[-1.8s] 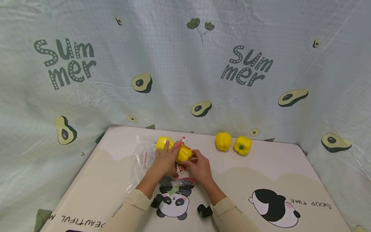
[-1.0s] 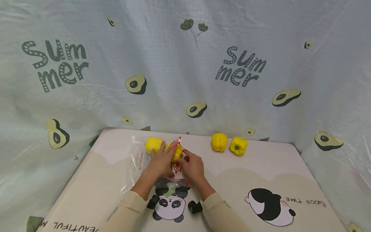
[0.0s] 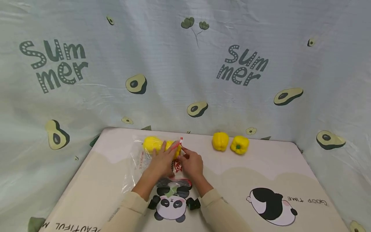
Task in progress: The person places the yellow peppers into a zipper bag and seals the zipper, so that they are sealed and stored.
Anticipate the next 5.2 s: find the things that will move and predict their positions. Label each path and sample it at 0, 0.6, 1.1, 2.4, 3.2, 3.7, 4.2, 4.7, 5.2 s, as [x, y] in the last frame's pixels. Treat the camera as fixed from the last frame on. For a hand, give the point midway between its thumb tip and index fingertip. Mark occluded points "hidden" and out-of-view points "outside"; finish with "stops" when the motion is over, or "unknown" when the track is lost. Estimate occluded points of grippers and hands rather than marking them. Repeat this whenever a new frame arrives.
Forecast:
right hand: [178, 151] [176, 150] [181, 149] [235, 136] [243, 142] [238, 145] stops

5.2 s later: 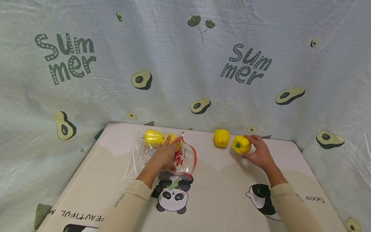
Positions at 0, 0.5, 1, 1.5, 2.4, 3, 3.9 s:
yellow bell pepper: [241, 145] [238, 146] [234, 147] [229, 149] [218, 153] [210, 156] [202, 157]
right hand: [240, 146] [237, 147] [232, 147] [227, 147] [216, 152] [207, 153] [199, 155]

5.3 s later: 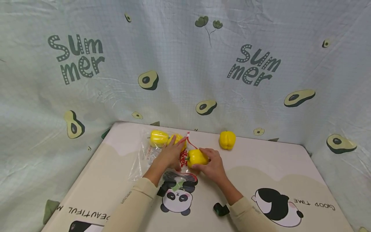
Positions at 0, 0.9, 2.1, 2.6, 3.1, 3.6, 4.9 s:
yellow bell pepper: [198, 159] [190, 159] [186, 158] [184, 158] [180, 158] [177, 158] [170, 158]
right hand: [193, 156] [188, 156] [185, 155] [183, 156] [183, 158] [183, 158] [178, 157]

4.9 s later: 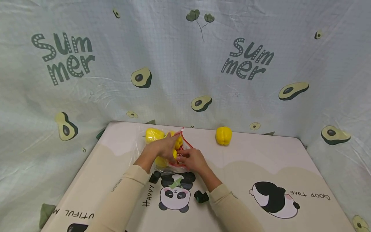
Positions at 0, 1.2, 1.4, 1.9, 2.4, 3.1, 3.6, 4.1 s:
right hand: [174, 155] [184, 147] [192, 142] [211, 135] [225, 134] [222, 136] [221, 137] [219, 138]

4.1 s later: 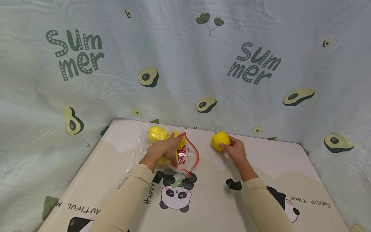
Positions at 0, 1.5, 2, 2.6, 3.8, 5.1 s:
yellow bell pepper: [220, 141] [211, 150] [204, 154] [194, 155] [185, 157] [181, 157]
right hand: [222, 139] [212, 147] [204, 151] [193, 153] [184, 153] [183, 157]

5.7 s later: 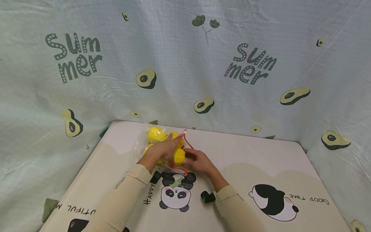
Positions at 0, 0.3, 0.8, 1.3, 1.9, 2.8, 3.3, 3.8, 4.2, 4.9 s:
yellow bell pepper: [177, 157] [175, 157] [174, 156] [173, 156] [169, 156] stops
left hand: [176, 151] [176, 151] [177, 152] [177, 152] [177, 152] [178, 151] [183, 148] [187, 137] [188, 124] [189, 126]
right hand: [180, 156] [178, 155] [177, 155] [177, 155] [173, 154] [182, 147] [188, 133] [188, 129] [188, 127] [190, 127]

